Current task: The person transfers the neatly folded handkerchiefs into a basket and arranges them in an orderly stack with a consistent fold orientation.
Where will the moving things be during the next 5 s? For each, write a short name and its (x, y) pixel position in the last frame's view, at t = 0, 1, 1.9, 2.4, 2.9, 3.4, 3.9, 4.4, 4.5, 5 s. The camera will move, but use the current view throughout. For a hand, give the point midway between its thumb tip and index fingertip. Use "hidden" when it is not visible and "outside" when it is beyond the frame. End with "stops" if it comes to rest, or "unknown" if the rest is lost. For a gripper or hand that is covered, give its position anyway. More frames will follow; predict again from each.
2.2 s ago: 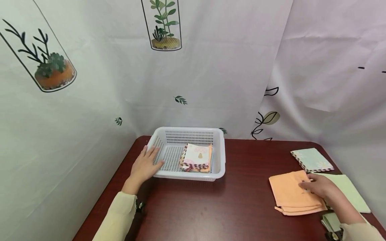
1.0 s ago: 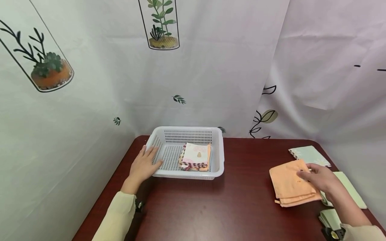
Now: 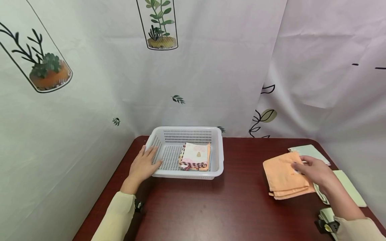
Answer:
folded orange handkerchief: (288, 175) (280, 169) (272, 164) (269, 161) (267, 160) (264, 157) (259, 154) (255, 151) (254, 150) (248, 147)
right hand: (296, 161) (287, 157) (278, 152) (275, 149) (272, 146) (269, 143) (264, 141) (260, 138) (259, 137) (255, 133)

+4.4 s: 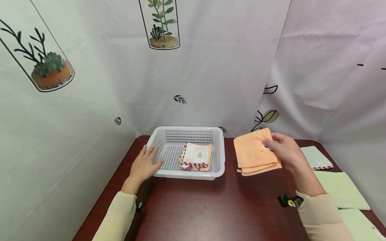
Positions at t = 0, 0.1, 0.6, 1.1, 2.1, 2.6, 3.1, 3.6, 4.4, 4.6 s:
folded orange handkerchief: (256, 152) (256, 151) (250, 148) (245, 145) (231, 140) (225, 141) (219, 140) (212, 139) (202, 140) (199, 140)
right hand: (262, 139) (261, 138) (256, 134) (250, 131) (237, 129) (231, 130) (224, 129) (217, 129) (207, 130) (205, 131)

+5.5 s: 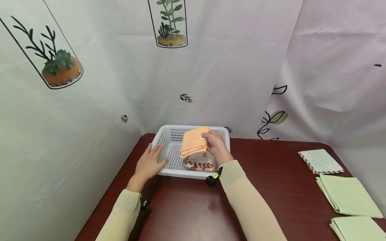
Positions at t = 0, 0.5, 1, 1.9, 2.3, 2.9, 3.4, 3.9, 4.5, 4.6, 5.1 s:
folded orange handkerchief: (195, 142) (193, 145) (194, 149) (195, 153) stops
right hand: (200, 133) (196, 137) (198, 142) (208, 141) (215, 138) (223, 138) (229, 139) (237, 140) (245, 141) (247, 141) (256, 142)

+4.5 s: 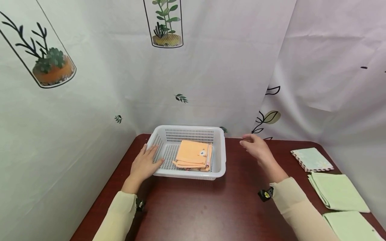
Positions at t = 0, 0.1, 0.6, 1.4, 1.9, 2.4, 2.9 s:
right hand: (240, 140) (242, 140) (251, 141) (265, 143) (274, 145) (286, 150) (300, 155)

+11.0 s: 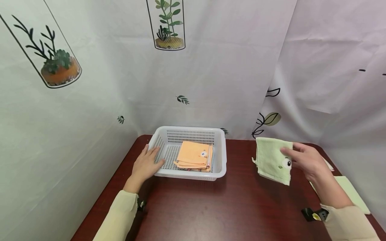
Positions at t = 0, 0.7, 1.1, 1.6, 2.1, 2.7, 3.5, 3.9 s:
folded light green handkerchief with cartoon eye: (274, 160) (265, 155) (260, 152) (252, 147) (244, 142) (233, 139) (216, 138) (204, 139)
right hand: (279, 149) (270, 143) (265, 139) (257, 135) (249, 131) (237, 128) (219, 127) (207, 128)

